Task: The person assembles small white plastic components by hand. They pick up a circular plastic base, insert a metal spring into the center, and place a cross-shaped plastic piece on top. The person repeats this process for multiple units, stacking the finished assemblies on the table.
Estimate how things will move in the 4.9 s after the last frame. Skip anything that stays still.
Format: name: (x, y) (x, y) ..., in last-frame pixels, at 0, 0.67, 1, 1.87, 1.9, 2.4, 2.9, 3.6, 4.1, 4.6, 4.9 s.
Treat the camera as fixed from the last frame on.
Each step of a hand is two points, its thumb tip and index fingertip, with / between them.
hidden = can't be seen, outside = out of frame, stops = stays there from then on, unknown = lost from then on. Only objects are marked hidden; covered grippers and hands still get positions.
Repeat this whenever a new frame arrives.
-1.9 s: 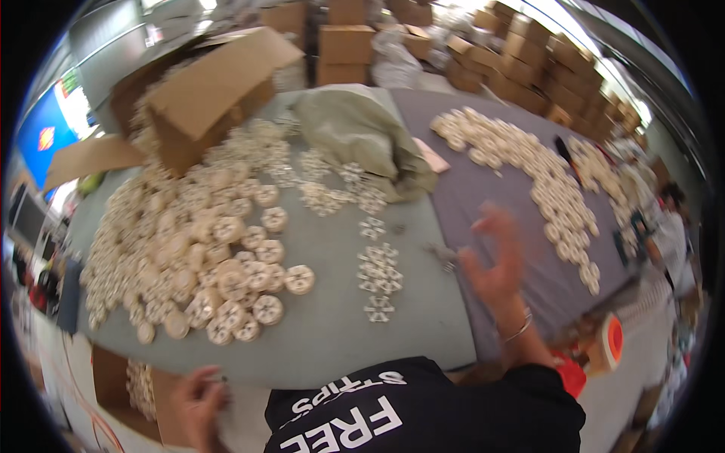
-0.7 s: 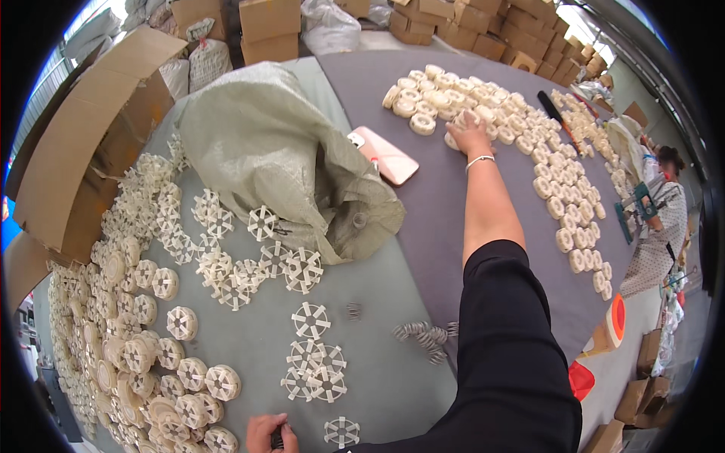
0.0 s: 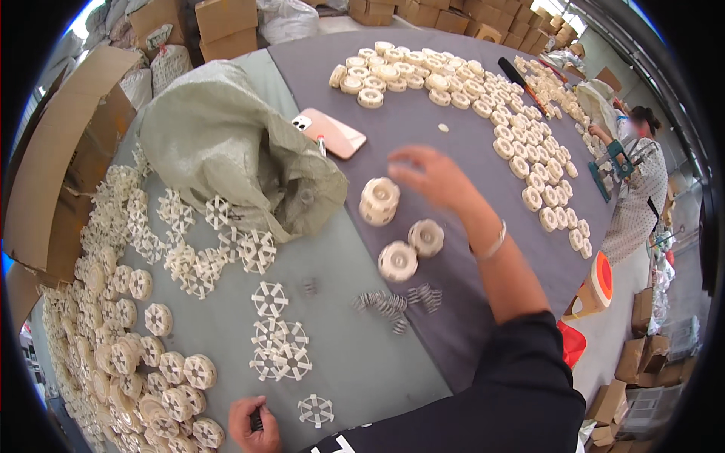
handful of metal springs: (256, 420) (277, 429) (279, 410) (262, 411) (263, 409) hidden hidden outside outside (251, 442) (250, 432)
round cream plastic base: hidden hidden hidden hidden hidden (350, 424) (350, 424) (350, 424) (350, 424) (254, 402) (278, 421)
round cream plastic base: hidden hidden hidden (410, 227) (409, 231) (426, 249) stops
metal coil spring: hidden hidden hidden hidden hidden hidden hidden hidden outside (287, 395) (275, 425)
left hand: (260, 410)/(261, 403) (287, 423)/(285, 411) (287, 401)/(283, 389) (269, 399)/(267, 392) (269, 397)/(267, 390) (304, 390)/(298, 379) (298, 418)/(299, 398) outside/(254, 445) (237, 447)/(253, 445) (267, 419)/(241, 400) (262, 424)/(259, 411)
right hand: (390, 177)/(391, 158) (345, 88)/(354, 73) (357, 72)/(371, 57) (410, 243)/(398, 218) (408, 253)/(396, 227) (347, 370)/(351, 349) (320, 377)/(314, 362) (276, 445)/(263, 426) outside (291, 400)/(281, 386) (288, 424)/(273, 415)

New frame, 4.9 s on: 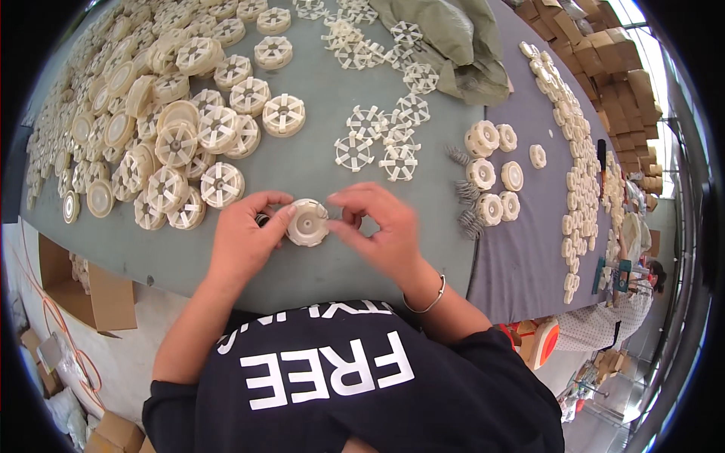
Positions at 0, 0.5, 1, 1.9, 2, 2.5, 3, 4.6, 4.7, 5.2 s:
handful of metal springs: (264, 219) (268, 253) (285, 252) (276, 255) (279, 255) (274, 252) (249, 220) (275, 233) (284, 230) (277, 239)
round cream plastic base: (307, 222) (310, 234) (314, 233) (315, 235) (314, 234) (299, 235) (223, 185) stops
round cream plastic base: (485, 136) (485, 136) (485, 136) (485, 136) (485, 136) (485, 136) (480, 134) (312, 212) (312, 213) (314, 223)
round cream plastic base: (475, 143) (475, 143) (475, 143) (475, 143) (475, 143) (475, 143) (469, 147) (360, 203) stops
white spoked plastic cap: (353, 152) (353, 152) (373, 206) (311, 234) (310, 234) (299, 234) (222, 183) stops
metal coil spring: (322, 215) (309, 235) (310, 234) hidden hidden hidden hidden hidden hidden hidden
metal coil spring: hidden hidden hidden hidden hidden hidden hidden (325, 207) (316, 211) (314, 223)
left hand: (294, 212)/(290, 201) (293, 258)/(291, 214) (306, 259)/(309, 215) (302, 253)/(294, 214) (302, 250)/(296, 214) (296, 263)/(287, 210) (278, 218)/(277, 187) (304, 233)/(298, 210) (315, 234)/(303, 204) (315, 248)/(307, 198)
right hand: (336, 223)/(334, 201) (318, 246)/(313, 223) (379, 201)/(376, 194) (339, 252)/(307, 220) (338, 253)/(306, 222) (339, 250)/(321, 208) (468, 143)/(482, 120) (336, 220)/(329, 198) (331, 217)/(322, 204) (343, 120)/(347, 98)

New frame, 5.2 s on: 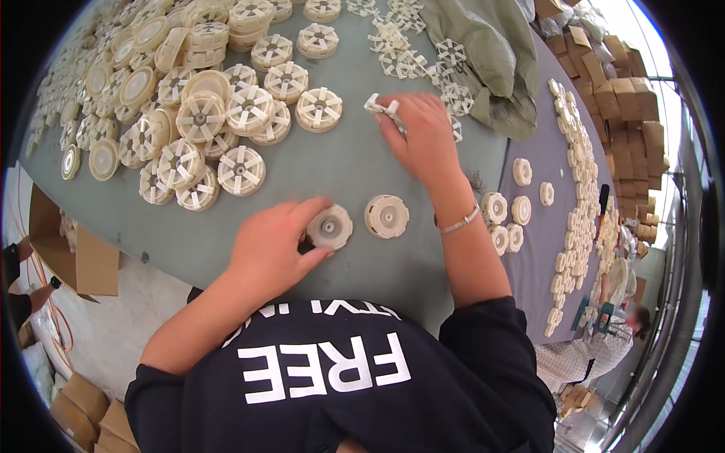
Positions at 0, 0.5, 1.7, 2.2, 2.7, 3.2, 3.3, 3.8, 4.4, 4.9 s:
handful of metal springs: (289, 236) (280, 244) hidden (291, 275) (287, 281) (183, 149) (233, 202) (284, 240) (279, 243) (272, 256)
round cream plastic base: (330, 226) (321, 230) (321, 250) (328, 259) (328, 266) hidden hidden hidden hidden hidden
round cream plastic base: (386, 216) (386, 216) (386, 216) (386, 216) (386, 216) (377, 221) (334, 235) (322, 243) stops
white spoked plastic cap: (384, 112) (361, 153) (319, 249) (328, 258) (329, 267) hidden hidden hidden hidden hidden
white spoked plastic cap: hidden hidden hidden hidden hidden hidden hidden (448, 131) (448, 131) (463, 139)
metal coil spring: hidden hidden hidden hidden hidden hidden hidden (373, 209) (332, 236) (323, 243)
left hand: (326, 251)/(327, 200) (313, 259)/(307, 202) (316, 264)/(317, 230) (321, 275)/(322, 236) (325, 287)/(322, 253) (186, 84)/(212, 95) (240, 170)/(260, 154) (301, 238)/(309, 206) (281, 205)/(300, 227) (310, 274)/(303, 238)
right hand: (376, 126)/(384, 105) (366, 183)/(363, 139) (333, 281)/(321, 235) (332, 288)/(324, 252) (331, 290)/(333, 245) (369, 243)/(386, 202) (385, 219)/(401, 186) (376, 223)/(382, 195) (340, 256)/(339, 230) (422, 178)/(442, 149)

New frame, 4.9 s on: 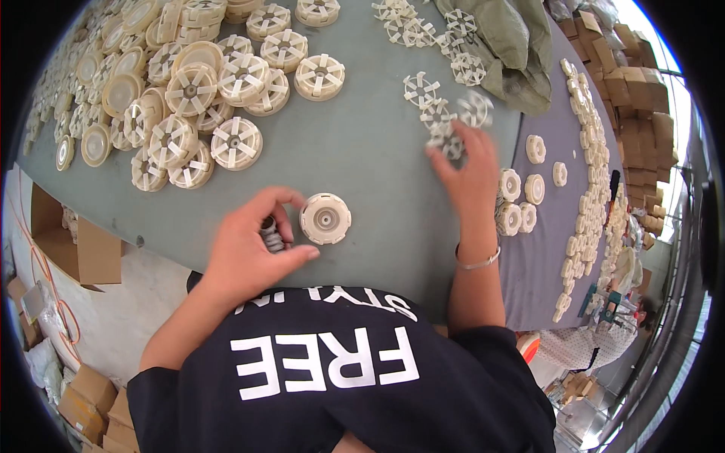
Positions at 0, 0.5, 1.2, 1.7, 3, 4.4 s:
handful of metal springs: (271, 233) (277, 232) (269, 208) (309, 236) (314, 244) (320, 229)
round cream plastic base: (325, 219) (330, 219) (300, 183) (307, 123) stops
round cream plastic base: (510, 185) (510, 185) (510, 185) (518, 185) (372, 183) (372, 183)
white spoked plastic cap: (445, 143) (356, 215) (301, 182) (306, 120) stops
white spoked plastic cap: (475, 110) (340, 207) stops
left hand: (311, 252)/(304, 214) (316, 252)/(318, 202) (296, 214)/(281, 153) (333, 244)/(344, 179) (332, 209)/(338, 228) (335, 218)/(328, 219)
right hand: (431, 151)/(452, 121) (357, 247)/(357, 185) (430, 197)/(449, 156) (448, 192)/(467, 162) (356, 243)/(358, 220) (355, 252)/(350, 222)

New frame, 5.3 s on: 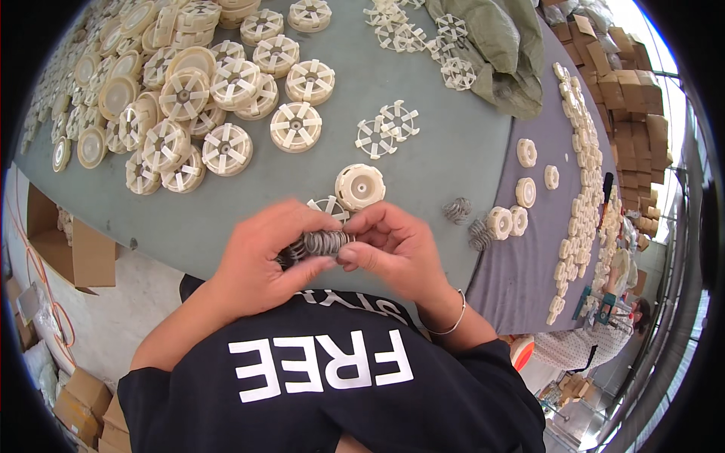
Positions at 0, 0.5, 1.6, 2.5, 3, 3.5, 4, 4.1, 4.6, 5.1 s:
handful of metal springs: (308, 246) (266, 224) (324, 196) (242, 191) (316, 222) (306, 260) (285, 257) (289, 255) (315, 224) (325, 232)
round cream plastic base: (360, 187) (357, 187) (358, 197) (279, 169) (270, 172) stops
round cream plastic base: (526, 152) (526, 152) (526, 152) (528, 154) (352, 224) (345, 216) (346, 219) (346, 221) (351, 220) (358, 220)
white spoked plastic cap: (327, 211) (327, 211) (402, 204) (269, 169) stops
white spoked plastic cap: (377, 136) (377, 136) (377, 136) (377, 136) (377, 136) (377, 136) (377, 136) (377, 136) (390, 118) (415, 169)
metal coil spring: (338, 241) (371, 189) (359, 197) hidden hidden hidden hidden hidden hidden hidden
metal coil spring: hidden hidden hidden hidden hidden (340, 240) (356, 220) (351, 223) (351, 219) (358, 219)
left hand: (339, 249)/(325, 225) (269, 203)/(287, 186) (346, 220)/(350, 169) (274, 194)/(267, 147) (331, 233)/(338, 200) (324, 230)/(327, 237) (306, 234)/(318, 225) (310, 234)/(322, 226) (342, 231)/(347, 193) (344, 249)/(353, 191)
right hand: (347, 252)/(345, 227) (365, 202)/(372, 181) (406, 228)/(411, 181) (520, 159)/(538, 147) (361, 236)/(363, 195) (350, 246)/(344, 232) (365, 230)/(367, 223) (360, 235)/(364, 229) (398, 136)/(401, 128) (409, 189)/(423, 155)

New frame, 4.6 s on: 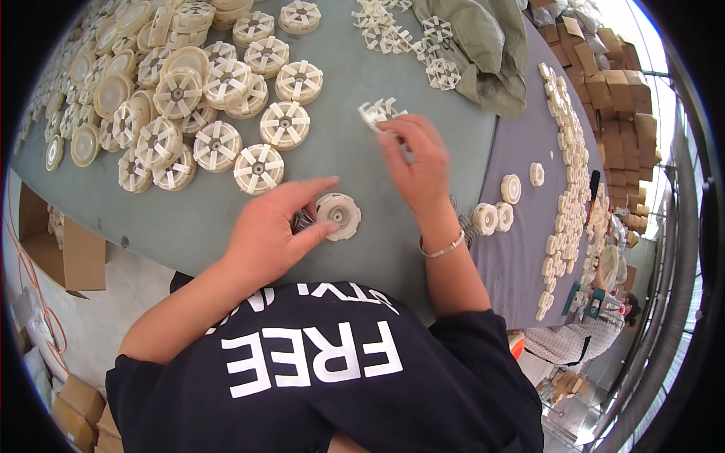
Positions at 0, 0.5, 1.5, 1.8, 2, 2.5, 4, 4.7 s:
handful of metal springs: (302, 221) (313, 228) (242, 188) (265, 217) (283, 221) (288, 232) (324, 222) (306, 239)
round cream plastic base: (338, 216) (345, 216) (287, 158) (243, 108) stops
round cream plastic base: (485, 219) (485, 219) (486, 217) (426, 199) (350, 211) (350, 211) (349, 208) (338, 226)
round cream plastic base: (503, 216) (503, 216) (504, 215) (457, 175) (408, 138) stops
white spoked plastic cap: (376, 117) (400, 167) (287, 157) (242, 106) stops
tangle of metal springs: hidden hidden (466, 224) (394, 200) (326, 134) stops
left hand: (330, 227)/(334, 190) (332, 245)/(340, 188) (277, 190)/(266, 128) (279, 199)/(289, 166) (297, 215)/(309, 196) (306, 248)/(304, 206) (337, 233)/(353, 193) (324, 245)/(338, 214)
right hand: (384, 134)/(386, 126) (395, 187)/(409, 153) (492, 217)/(508, 204) (418, 208)/(430, 182) (379, 189)/(382, 156) (362, 220)/(366, 194) (403, 159)/(402, 145) (403, 185)/(405, 170)

